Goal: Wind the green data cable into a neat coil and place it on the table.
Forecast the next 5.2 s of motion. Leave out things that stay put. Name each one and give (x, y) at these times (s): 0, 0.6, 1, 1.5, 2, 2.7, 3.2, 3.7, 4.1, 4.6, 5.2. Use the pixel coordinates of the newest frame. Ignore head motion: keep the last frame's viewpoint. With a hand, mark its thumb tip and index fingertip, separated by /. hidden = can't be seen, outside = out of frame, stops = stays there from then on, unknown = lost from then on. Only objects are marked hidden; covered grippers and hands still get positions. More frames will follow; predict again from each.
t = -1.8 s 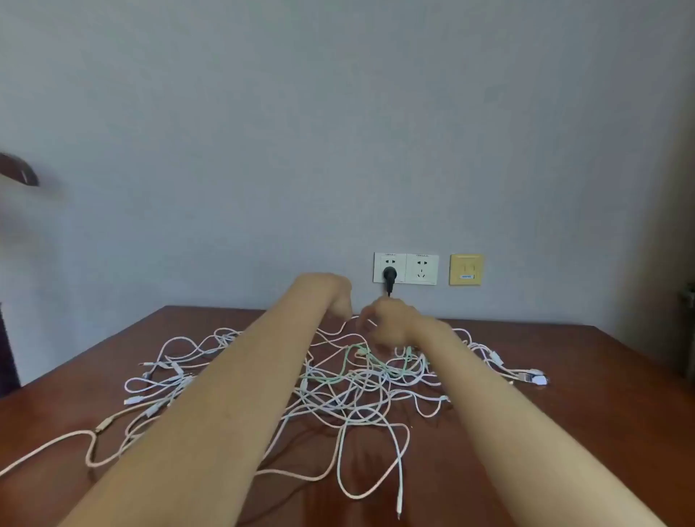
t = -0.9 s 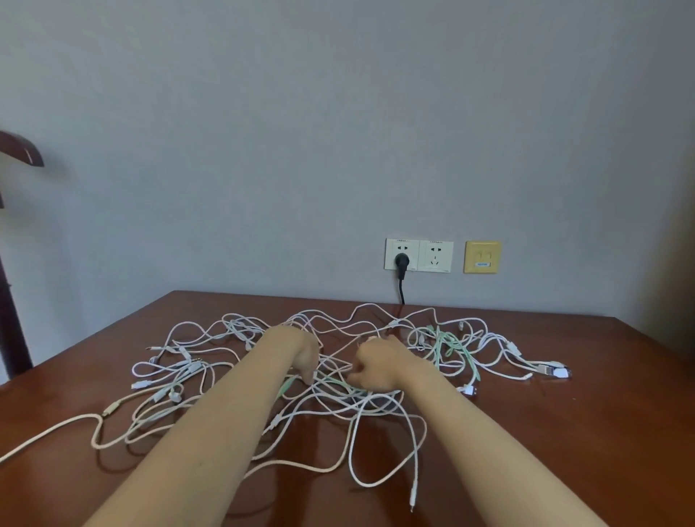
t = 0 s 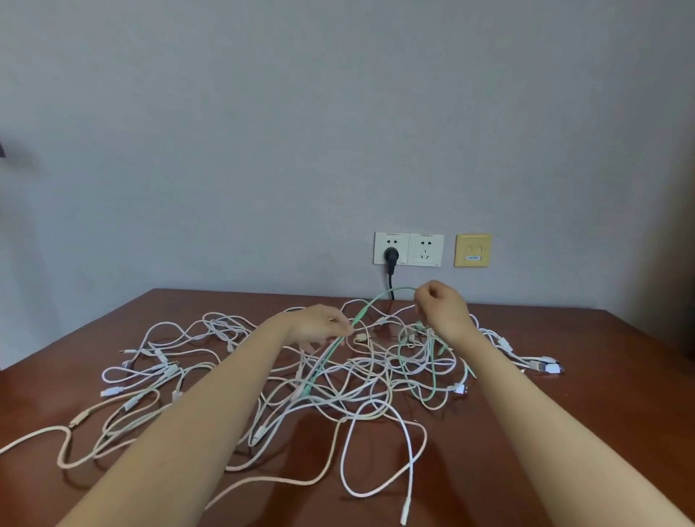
green data cable: (396, 290) (407, 291) (388, 312) (375, 315) (355, 349) (400, 365) (405, 362) (397, 350) (396, 342) (371, 323) (373, 319)
left hand: (353, 326)/(355, 334) (377, 324)/(360, 309) (375, 322)/(388, 337) (386, 325)/(407, 341) (339, 309)/(343, 318) (413, 340)/(421, 363) (410, 368)/(413, 381) (404, 347)/(403, 367) (388, 343)/(381, 349) (375, 320)/(387, 338) (379, 316)/(383, 322)
right hand: (421, 292)/(417, 306) (432, 314)/(420, 317) (428, 337)/(413, 334) (390, 336)/(396, 340) (395, 364)/(399, 356) (404, 331)/(404, 332) (406, 334)/(406, 337) (418, 337)/(405, 324) (420, 342)/(416, 359) (419, 341)/(408, 341) (396, 340)/(391, 328)

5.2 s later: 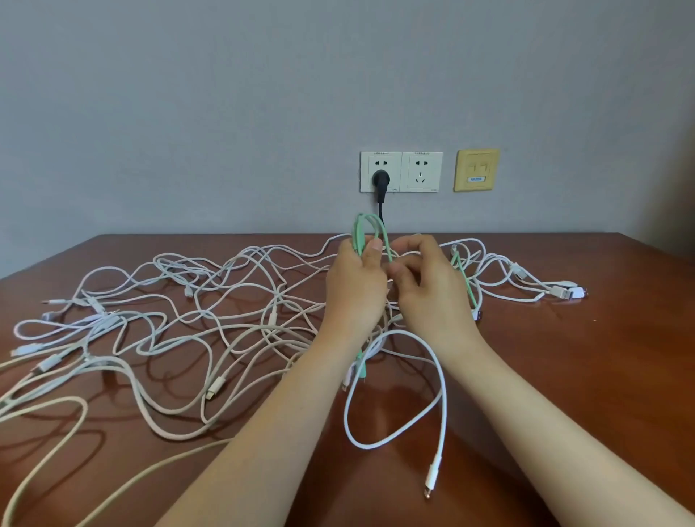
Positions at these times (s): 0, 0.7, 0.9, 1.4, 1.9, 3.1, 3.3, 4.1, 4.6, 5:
green data cable: (365, 237) (337, 259) (333, 283) (340, 274) (397, 298) (372, 255) (383, 255) (397, 276) (395, 277) (361, 245)
left hand: (372, 233)/(377, 244) (341, 252)/(354, 254) (325, 248)/(332, 255) (347, 259)/(353, 270) (400, 248)/(422, 291) (380, 254)/(394, 269) (390, 255)/(395, 269) (412, 284)/(401, 304) (405, 262)/(407, 292) (370, 236)/(374, 261)
right hand: (395, 262)/(388, 246) (377, 281)/(375, 273) (375, 286)/(378, 289) (375, 282)/(367, 286) (409, 273)/(404, 267) (391, 272)/(388, 281) (402, 269)/(403, 293) (415, 259)/(409, 262) (411, 257)/(393, 257) (414, 262)/(396, 270)

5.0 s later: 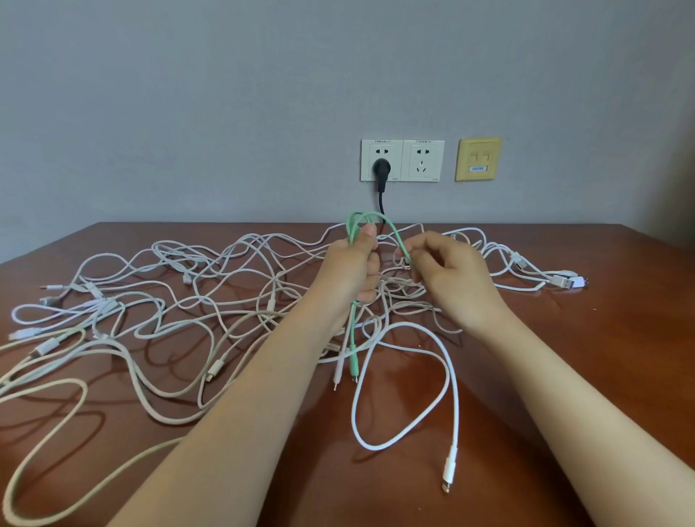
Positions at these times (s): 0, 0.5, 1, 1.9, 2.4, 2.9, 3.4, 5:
green data cable: (361, 230) (379, 226) (364, 225) (320, 257) (359, 269) (394, 276) (387, 280) (435, 275)
left hand: (370, 222)/(374, 246) (390, 225)/(405, 250) (371, 220)/(376, 242) (317, 230)/(329, 240) (344, 210)/(373, 269) (412, 283)/(404, 302) (395, 267)/(402, 291) (430, 282)/(431, 311)
right hand: (413, 248)/(396, 256) (409, 242)/(410, 237) (390, 256)/(393, 249) (377, 274)/(382, 276) (361, 271)/(368, 252) (406, 252)/(410, 248) (422, 254)/(415, 239) (443, 223)/(465, 260)

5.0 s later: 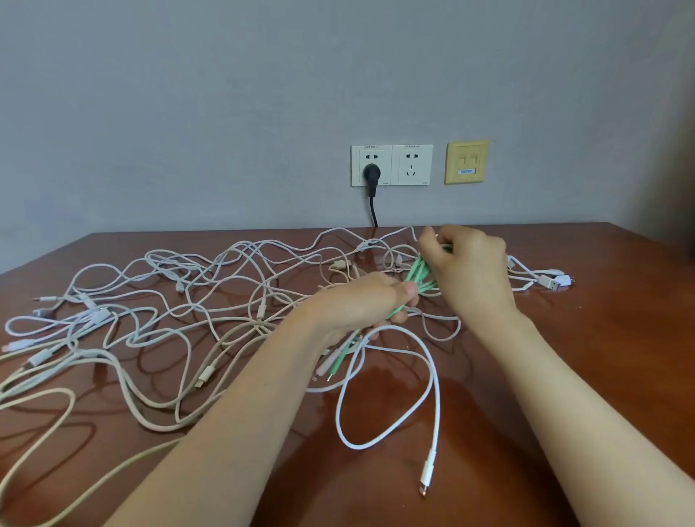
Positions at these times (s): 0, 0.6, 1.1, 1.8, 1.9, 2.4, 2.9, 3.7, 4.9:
green data cable: (419, 277) (384, 246) (451, 281) (368, 252) (369, 265) (433, 283) (375, 233) (430, 292) (395, 232)
left hand: (415, 285)/(417, 313) (365, 256)/(364, 281) (415, 291)/(419, 312) (346, 249)/(345, 262) (352, 260)/(353, 263) (399, 283)/(417, 280) (346, 235)/(356, 246) (390, 284)/(417, 275) (379, 245)/(398, 218)
right hand: (426, 226)/(447, 263) (422, 234)/(410, 241) (418, 261)/(412, 259) (365, 260)/(369, 271) (369, 256)/(366, 259) (409, 257)/(411, 260) (375, 264)/(397, 293) (409, 254)/(413, 269) (390, 244)/(407, 250)

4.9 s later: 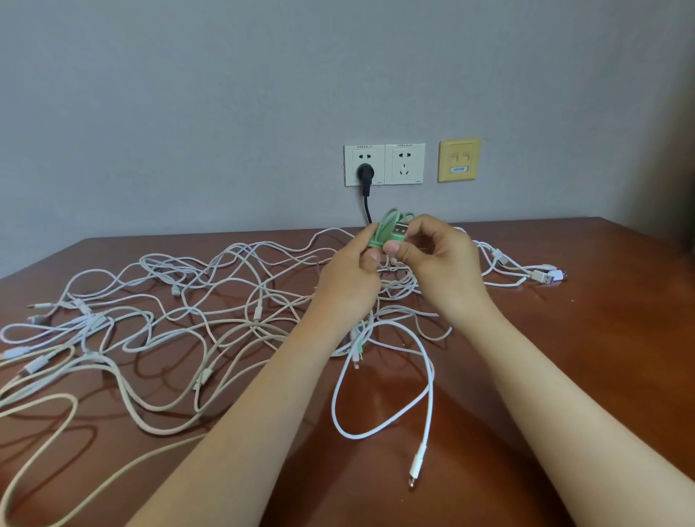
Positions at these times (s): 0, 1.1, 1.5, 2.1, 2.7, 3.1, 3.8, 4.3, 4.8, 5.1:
green data cable: (389, 231) (379, 232) (381, 233) (392, 237) (394, 224) (386, 247) (321, 225) (231, 210) (60, 259) outside
left hand: (374, 245)/(392, 217) (375, 228)/(381, 256) (376, 233)/(387, 259) (387, 244)/(395, 223) (381, 230)/(405, 235) (386, 237)/(399, 243) (312, 208)/(317, 214) (199, 184)/(214, 205) (18, 232)/(33, 258) outside
right hand: (385, 243)/(401, 248) (385, 229)/(383, 210) (383, 232)/(384, 233) (391, 238)/(402, 232) (386, 232)/(381, 227) (391, 228)/(381, 226) (338, 253)/(338, 244) (267, 252)/(253, 227) (85, 281)/(77, 266) outside

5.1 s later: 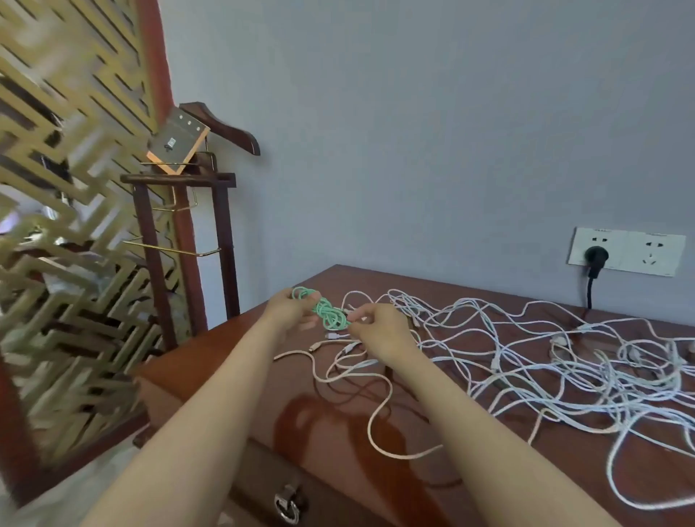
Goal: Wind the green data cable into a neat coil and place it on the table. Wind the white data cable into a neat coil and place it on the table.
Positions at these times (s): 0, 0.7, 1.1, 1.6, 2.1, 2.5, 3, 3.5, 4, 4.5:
green data cable: (324, 311) (250, 344) (247, 355) (249, 362) (251, 363) (231, 358) (231, 358) (231, 358) hidden hidden
white data cable: (307, 354) (307, 354) (307, 354) (299, 355) (322, 325) (337, 298) (442, 252) (587, 312) (616, 346) (649, 379)
left hand: (318, 296)/(318, 299) (231, 331)/(231, 320) (233, 345)/(214, 329) (221, 352)/(201, 339) (219, 355)/(198, 339) (309, 295)/(297, 284) (435, 261)/(449, 269) (562, 279)/(597, 282) (570, 291)/(593, 301) (620, 317)/(648, 365)
right hand: (350, 324)/(344, 320) (273, 362)/(260, 367) (272, 360)/(261, 369) (324, 353)/(327, 349) (363, 335)/(368, 322) (363, 301)/(370, 306) (461, 260)/(461, 269) (596, 311)/(634, 300) (643, 347)/(644, 370) (620, 366)/(645, 362)

